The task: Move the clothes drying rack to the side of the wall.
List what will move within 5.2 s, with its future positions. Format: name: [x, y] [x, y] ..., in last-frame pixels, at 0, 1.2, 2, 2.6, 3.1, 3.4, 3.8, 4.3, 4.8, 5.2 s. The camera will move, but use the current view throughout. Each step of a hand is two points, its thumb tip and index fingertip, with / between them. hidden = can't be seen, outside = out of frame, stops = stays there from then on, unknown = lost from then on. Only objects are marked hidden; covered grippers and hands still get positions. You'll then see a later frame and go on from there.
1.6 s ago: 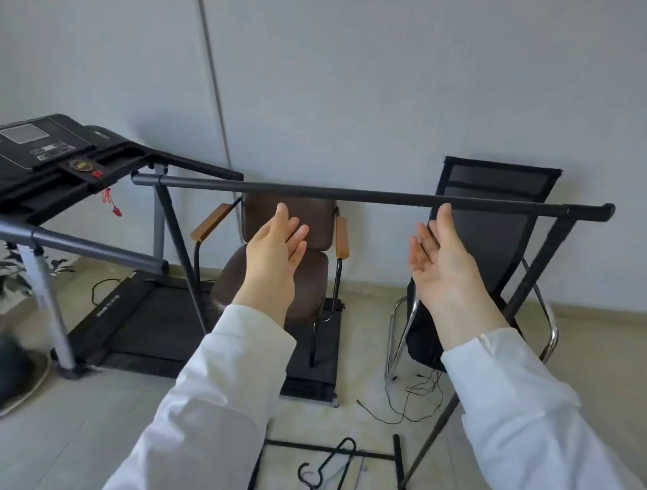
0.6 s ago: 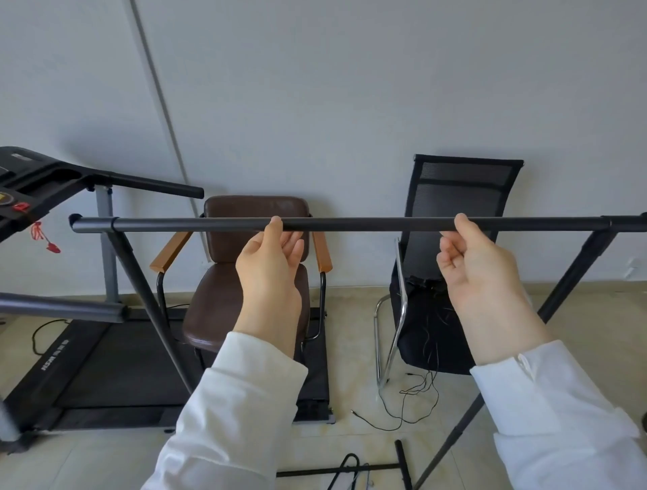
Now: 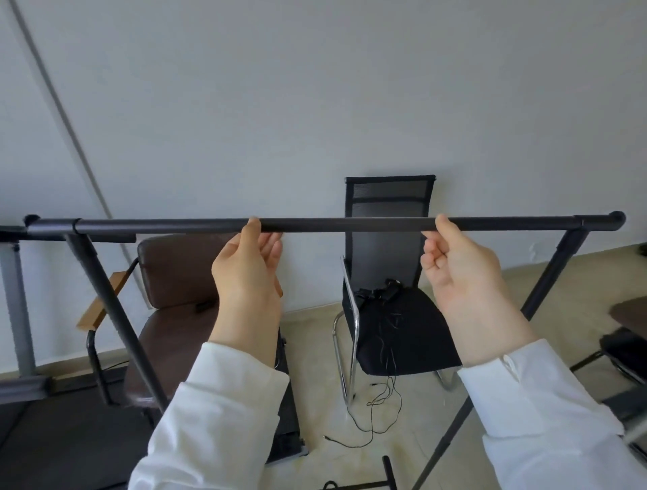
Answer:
black metal clothes drying rack: [329, 224] outside hidden hidden hidden hidden hidden hidden hidden hidden
left hand: [257, 218]/[261, 220] [514, 302]/[528, 321] unknown
right hand: [435, 217]/[432, 227] outside unknown

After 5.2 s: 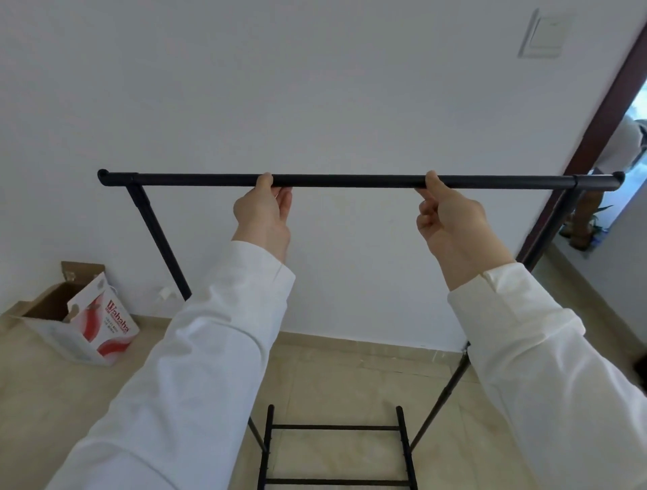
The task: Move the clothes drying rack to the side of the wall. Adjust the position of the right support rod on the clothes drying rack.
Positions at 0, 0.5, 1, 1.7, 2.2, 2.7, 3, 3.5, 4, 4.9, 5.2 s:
black metal clothes drying rack: [356, 181] [357, 147] [356, 149] [347, 142] [341, 140] [341, 140] [342, 141] [342, 143] [354, 145] [362, 145] [358, 140]
left hand: [272, 174]/[277, 179] [301, 140]/[303, 144] [318, 140]/[318, 142] [318, 134]/[322, 138] [316, 134]/[315, 137] [315, 135]/[314, 137] [315, 135]/[316, 136] [313, 148]/[319, 156] [371, 143]/[374, 146] [475, 177]/[476, 175] [473, 166]/[475, 163]
right hand: [423, 176]/[422, 188] [419, 149]/[416, 159] [411, 156]/[407, 165] [399, 149]/[392, 158] [392, 147]/[390, 155] [393, 148]/[390, 156] [393, 148]/[392, 157] [390, 152]/[389, 160] [433, 188]/[437, 193] [463, 269]/[468, 263] [464, 258]/[467, 251]

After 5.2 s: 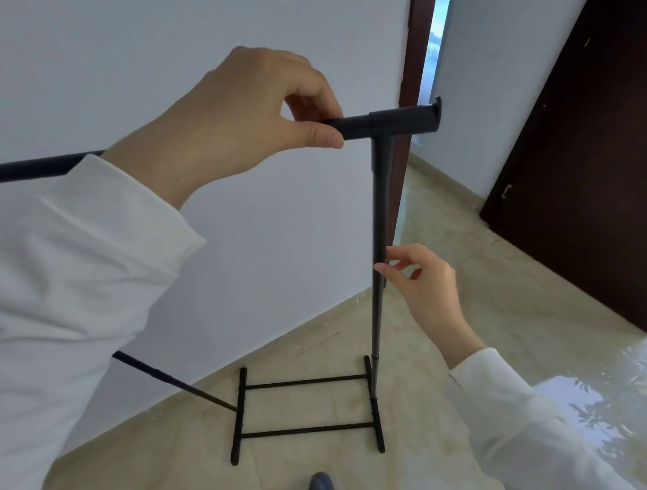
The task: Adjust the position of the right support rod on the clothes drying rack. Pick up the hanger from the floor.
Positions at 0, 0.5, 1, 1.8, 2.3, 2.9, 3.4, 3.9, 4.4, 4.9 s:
black metal clothes drying rack: [66, 165] [80, 125] [122, 107] [175, 90] [168, 96] [181, 102] [187, 105] [187, 105] [187, 105] hidden
left hand: [345, 139]/[344, 131] [309, 63]/[305, 60] [319, 41]/[314, 42] [347, 43]/[342, 45] [344, 41]/[338, 47] unknown
right hand: [376, 264]/[376, 253] [351, 197]/[349, 186] [349, 164]/[348, 157] [361, 152]/[359, 147] [362, 155]/[361, 148] unknown

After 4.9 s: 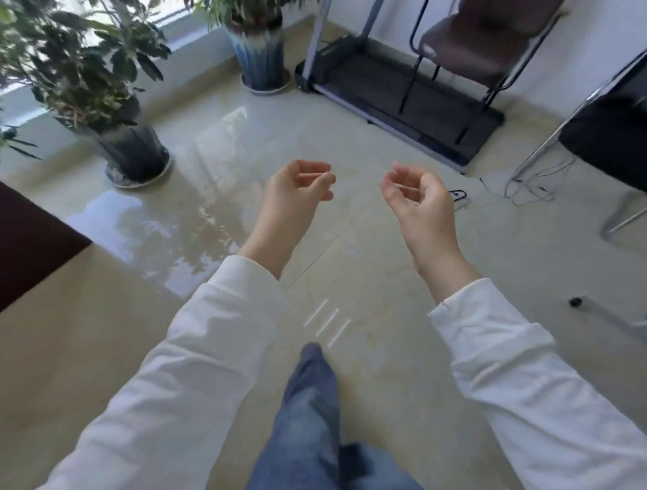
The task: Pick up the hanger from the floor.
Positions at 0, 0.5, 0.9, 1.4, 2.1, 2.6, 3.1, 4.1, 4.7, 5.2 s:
pair of black and blue hangers: [459, 198] [459, 198] [459, 198] [459, 198] [459, 198] [459, 198] [435, 208] stops
left hand: [331, 170]/[333, 167] [427, 69]/[429, 68] [492, 45]/[494, 45] [499, 33]/[500, 33] [465, 95]/[467, 93] [433, 170]/[432, 171] [426, 196]/[420, 196] [425, 201]/[422, 200] stops
right hand: [380, 175]/[389, 164] [479, 83]/[489, 78] [547, 60]/[554, 59] [549, 44]/[554, 46] [498, 110]/[502, 112] [455, 184]/[459, 191] [441, 212]/[444, 218] [438, 212]/[436, 215] stops

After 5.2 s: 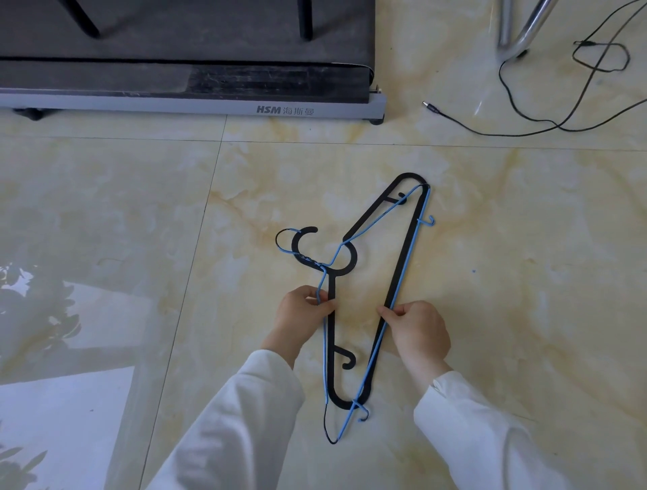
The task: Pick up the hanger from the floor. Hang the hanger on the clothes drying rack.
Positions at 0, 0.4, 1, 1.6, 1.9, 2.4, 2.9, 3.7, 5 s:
pair of black and blue hangers: [368, 291] [368, 295] [379, 276] hidden hidden hidden hidden hidden hidden
left hand: [335, 300]/[329, 299] [332, 310]/[337, 305] [337, 291]/[346, 284] unknown
right hand: [380, 302]/[384, 318] [383, 303]/[387, 316] [392, 299]/[398, 295] unknown

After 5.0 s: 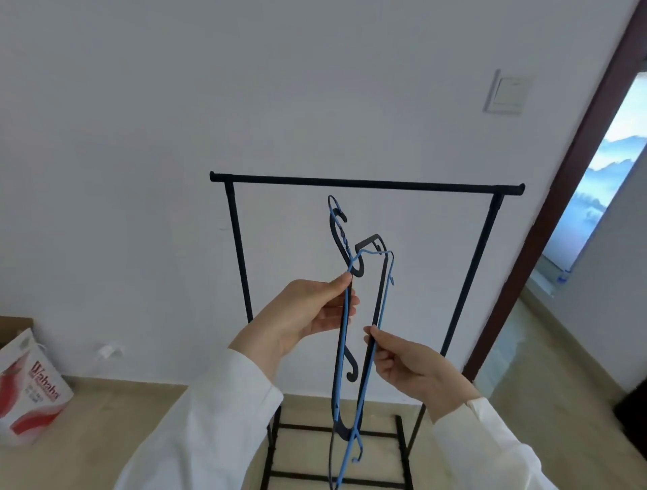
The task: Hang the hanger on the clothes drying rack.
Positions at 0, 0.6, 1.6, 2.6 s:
pair of black and blue hangers: [362, 321] [371, 243] [365, 238] [366, 257]
left hand: [352, 276]/[360, 294] [368, 199]/[376, 213] [371, 199]/[373, 209] [366, 221]/[368, 226]
right hand: [365, 332]/[362, 335] [370, 257]/[367, 258] [362, 248]/[362, 248] [366, 269]/[361, 275]

